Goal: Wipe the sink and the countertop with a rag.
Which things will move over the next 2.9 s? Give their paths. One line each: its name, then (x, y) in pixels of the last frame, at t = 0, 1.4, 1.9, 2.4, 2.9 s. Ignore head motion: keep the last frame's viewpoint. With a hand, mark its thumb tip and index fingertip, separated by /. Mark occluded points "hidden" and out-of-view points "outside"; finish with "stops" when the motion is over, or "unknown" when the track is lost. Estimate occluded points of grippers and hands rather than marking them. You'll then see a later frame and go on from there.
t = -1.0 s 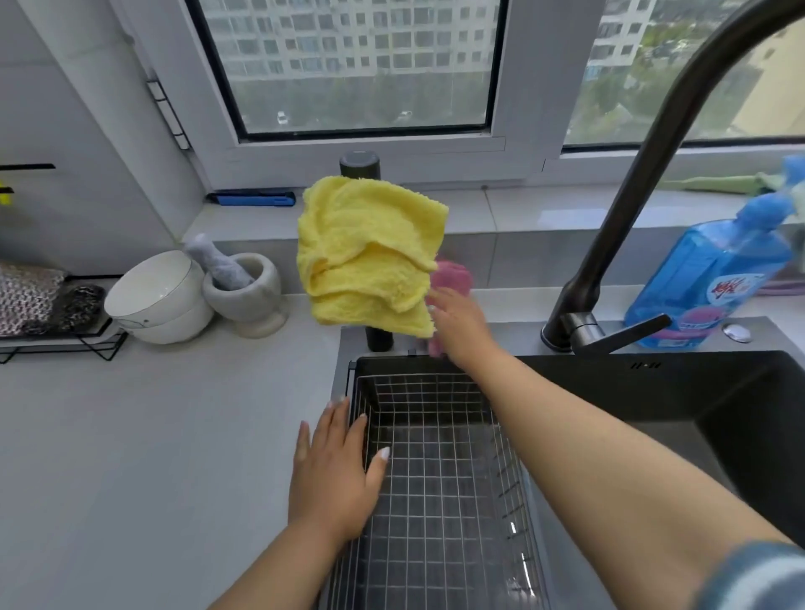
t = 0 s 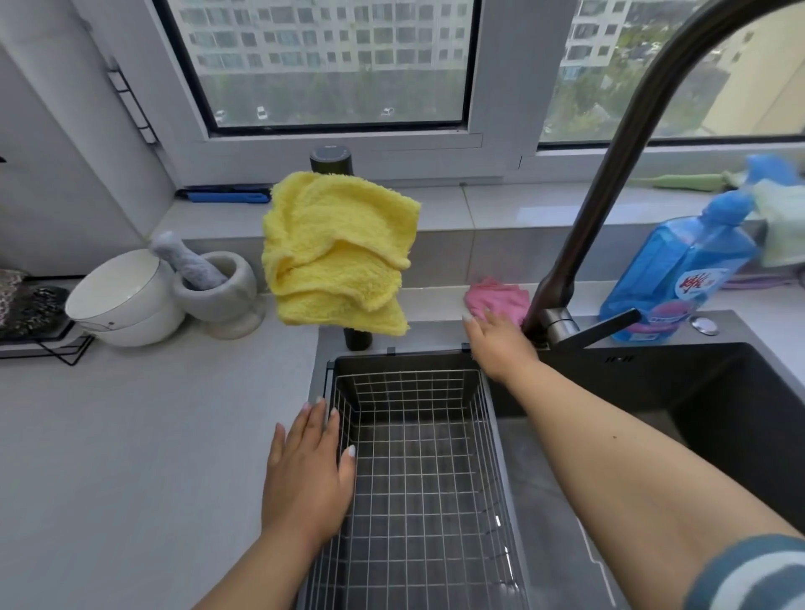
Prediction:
pink rag: (498, 304) (520, 562) (674, 557) outside outside
left hand: (348, 440)/(332, 398) (527, 558)/(506, 505) (634, 522)/(634, 497) (734, 500)/(742, 492) (725, 485)/(734, 478)
right hand: (470, 318)/(472, 310) (594, 536)/(531, 524) (714, 544)/(673, 530) outside outside

